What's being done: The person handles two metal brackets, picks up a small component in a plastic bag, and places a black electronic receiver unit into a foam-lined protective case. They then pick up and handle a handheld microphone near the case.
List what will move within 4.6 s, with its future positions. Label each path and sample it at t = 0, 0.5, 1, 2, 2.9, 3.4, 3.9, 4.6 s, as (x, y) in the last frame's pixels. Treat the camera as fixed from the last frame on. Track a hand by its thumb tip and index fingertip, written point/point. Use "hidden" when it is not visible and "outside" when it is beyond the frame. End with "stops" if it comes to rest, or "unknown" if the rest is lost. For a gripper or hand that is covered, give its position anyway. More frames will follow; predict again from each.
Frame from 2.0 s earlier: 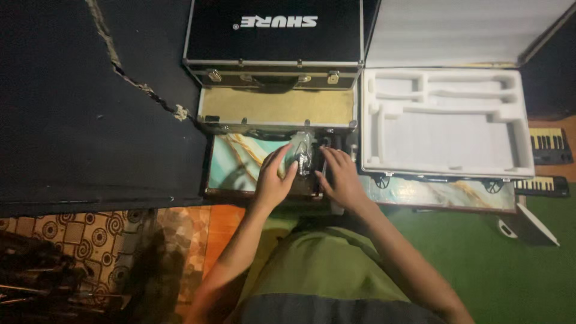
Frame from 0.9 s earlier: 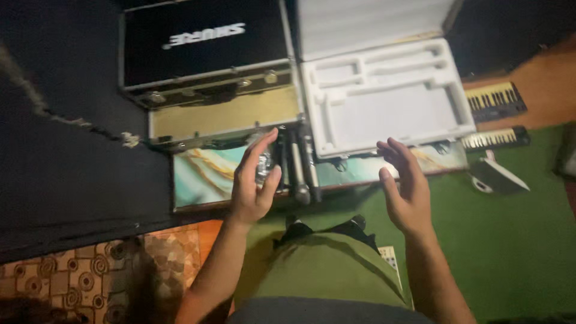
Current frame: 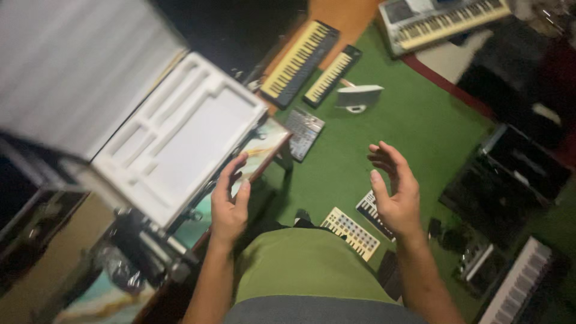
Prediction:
left hand: (247, 181)/(241, 157) (336, 126)/(342, 102) (364, 51)/(376, 30) outside outside outside outside outside
right hand: (372, 175)/(382, 145) (456, 171)/(484, 150) (479, 141)/(510, 126) outside outside outside outside outside

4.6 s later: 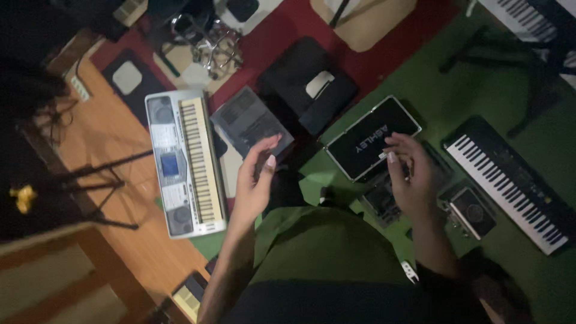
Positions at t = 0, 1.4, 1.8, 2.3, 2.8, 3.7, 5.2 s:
left hand: (272, 163)/(274, 144) (293, 56)/(300, 39) (305, 79)/(310, 70) (309, 94)/(307, 88) (309, 108)/(308, 105) (312, 115)/(310, 105) (307, 113)/(302, 125)
right hand: (392, 156)/(394, 136) (351, 95)/(368, 78) (341, 101)/(353, 89) (328, 125)/(336, 123) (319, 137)/(321, 134) (320, 134)/(321, 135) (334, 142)/(336, 141)

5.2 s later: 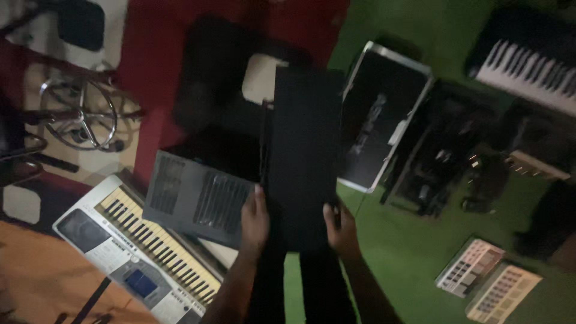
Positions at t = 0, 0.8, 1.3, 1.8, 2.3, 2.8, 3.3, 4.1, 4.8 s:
black receiver unit with antennas: (304, 158) outside hidden hidden hidden outside outside outside outside
left hand: (258, 189)/(263, 206) outside unknown
right hand: (327, 208)/(327, 195) outside unknown

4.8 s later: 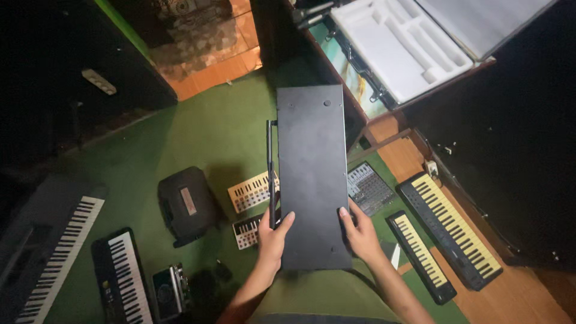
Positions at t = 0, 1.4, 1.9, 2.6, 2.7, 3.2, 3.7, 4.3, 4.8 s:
black receiver unit with antennas: (313, 176) (316, 37) outside outside outside outside outside outside (402, 6)
left hand: (293, 216)/(285, 202) (301, 68)/(299, 73) (266, 17)/(264, 24) outside outside outside outside outside outside
right hand: (342, 212)/(340, 197) (341, 54)/(342, 50) (308, 10)/(311, 13) outside outside outside outside (388, 16)/(380, 26) (394, 30)/(387, 39)

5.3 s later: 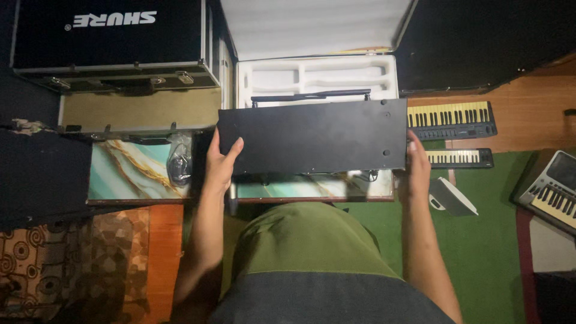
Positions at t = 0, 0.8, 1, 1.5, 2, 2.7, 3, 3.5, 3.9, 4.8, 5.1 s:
black receiver unit with antennas: (312, 137) (319, 137) (317, 130) (319, 124) (322, 127) (327, 127) (326, 127) (327, 129) (324, 127) (331, 128) (331, 129)
left hand: (243, 140)/(229, 119) (256, 137)/(237, 124) (259, 130)/(240, 116) (266, 121)/(249, 109) (270, 126)/(251, 113) (270, 129)/(254, 120) (270, 130)/(254, 125) (270, 131)/(255, 124) (268, 129)/(250, 119) (272, 127)/(256, 118) (272, 123)/(259, 116)
right hand: (412, 147)/(407, 137) (397, 140)/(397, 138) (390, 131)/(391, 131) (387, 127)/(388, 129) (389, 131)/(393, 132) (380, 126)/(393, 122) (382, 125)/(397, 120) (378, 134)/(391, 129) (386, 129)/(392, 123) (388, 122)/(402, 114) (388, 120)/(402, 110)

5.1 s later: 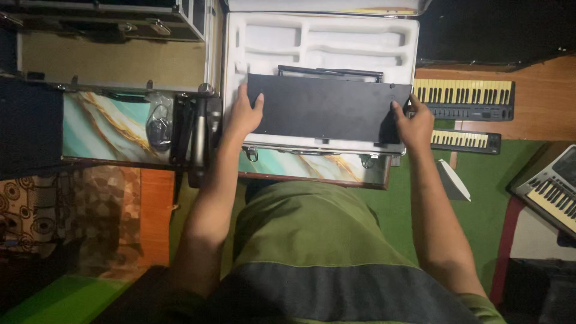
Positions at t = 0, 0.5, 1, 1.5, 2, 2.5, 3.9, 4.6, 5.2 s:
left hand: (261, 95)/(247, 84) (256, 87)/(247, 84) (258, 83)/(251, 71) (259, 77)/(253, 74) (259, 82)/(256, 72) (264, 80)/(261, 67) (267, 103)/(257, 80) (298, 121)/(288, 93) (288, 121)/(276, 95)
right hand: (394, 105)/(413, 94) (397, 99)/(411, 101) (380, 95)/(401, 83) (380, 92)/(393, 79) (381, 91)/(391, 84) (379, 102)/(383, 82) (392, 111)/(407, 94) (360, 116)/(367, 95) (369, 112)/(376, 93)

